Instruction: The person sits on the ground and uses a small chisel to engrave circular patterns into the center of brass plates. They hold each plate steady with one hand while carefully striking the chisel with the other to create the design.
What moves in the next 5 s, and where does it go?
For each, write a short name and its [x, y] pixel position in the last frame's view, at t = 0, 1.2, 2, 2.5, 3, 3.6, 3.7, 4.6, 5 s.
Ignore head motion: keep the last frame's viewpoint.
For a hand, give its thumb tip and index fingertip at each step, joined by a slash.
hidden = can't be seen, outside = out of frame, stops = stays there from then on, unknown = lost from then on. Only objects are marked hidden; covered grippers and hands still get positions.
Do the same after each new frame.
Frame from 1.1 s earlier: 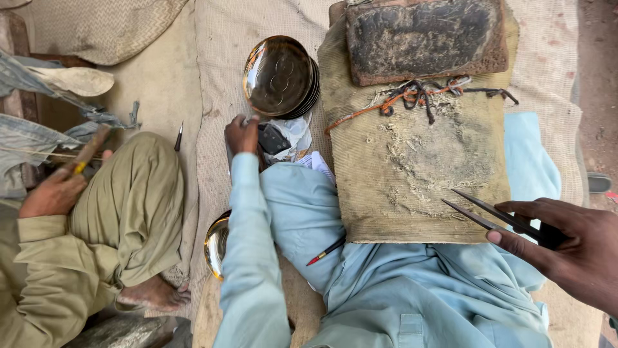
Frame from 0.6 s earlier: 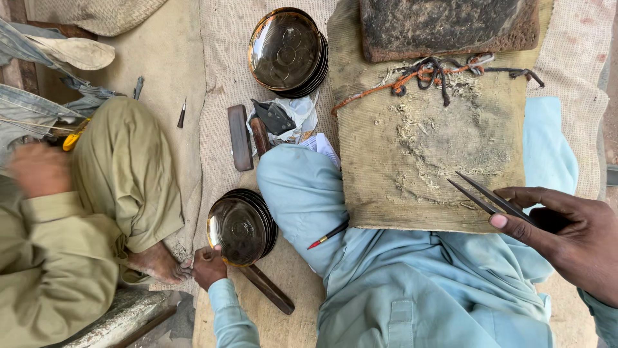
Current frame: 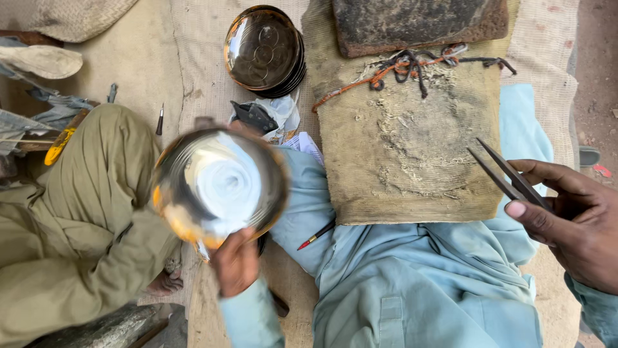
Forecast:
shiny brass plate: [220, 189] [402, 139] [400, 137] [400, 137] [395, 135] stops
two-pronged metal divider tool: [507, 179] [451, 200] [451, 183] [446, 180] [411, 164] [394, 165] [413, 174] [429, 156] [424, 171]
left hand: [245, 232]/[220, 206] [375, 168]/[361, 133] [373, 164]/[354, 129] stops
right hand: [505, 204]/[503, 168] [455, 224]/[451, 189] [449, 202]/[457, 172] [453, 200]/[456, 167] [449, 181]/[429, 172] [435, 213]/[433, 196] [434, 214]/[436, 194] [455, 173]/[448, 156] [432, 171]/[460, 193]

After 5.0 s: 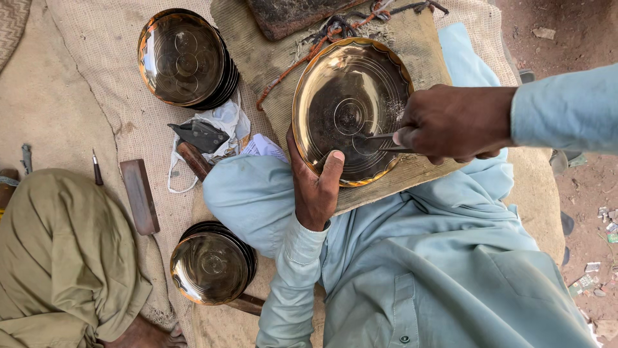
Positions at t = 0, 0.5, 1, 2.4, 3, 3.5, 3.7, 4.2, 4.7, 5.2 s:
shiny brass plate: [352, 112] [350, 123] [369, 114] [387, 107] stops
two-pronged metal divider tool: [394, 142] [430, 141] [473, 140] [446, 172] [443, 175] [426, 157] [416, 149] [438, 151] [435, 151] [406, 142]
left hand: [337, 153]/[309, 114] [339, 156]/[306, 119] [346, 115]/[342, 72] [343, 126]/[317, 88] [345, 128]/[317, 91] [346, 133]/[317, 93] [347, 141]/[318, 93] [347, 139]/[314, 94] [350, 139]/[319, 91] [354, 162]/[323, 96]
right hand: [402, 140]/[436, 155] [366, 134]/[382, 123] [494, 157]/[497, 146] [451, 193]/[447, 161] [451, 194]/[442, 162] [450, 181]/[433, 148] [449, 159]/[440, 137] [447, 172]/[446, 139] [445, 172]/[444, 139] [451, 162]/[412, 142]

